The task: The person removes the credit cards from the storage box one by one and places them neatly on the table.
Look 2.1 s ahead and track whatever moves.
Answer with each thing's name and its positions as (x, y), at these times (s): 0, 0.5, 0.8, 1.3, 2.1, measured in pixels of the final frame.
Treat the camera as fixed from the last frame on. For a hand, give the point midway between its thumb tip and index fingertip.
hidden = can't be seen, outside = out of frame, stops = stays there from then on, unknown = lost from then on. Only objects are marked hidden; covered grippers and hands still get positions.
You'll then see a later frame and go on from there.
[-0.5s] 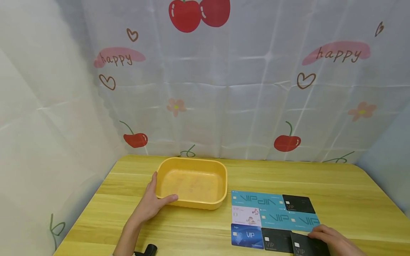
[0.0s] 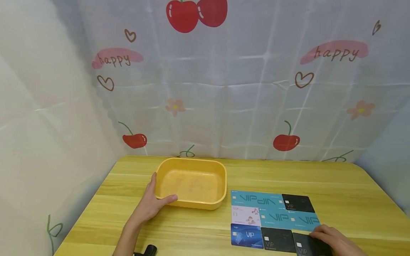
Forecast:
right hand: (312, 246) (312, 244) (312, 245) (312, 244) (293, 217)

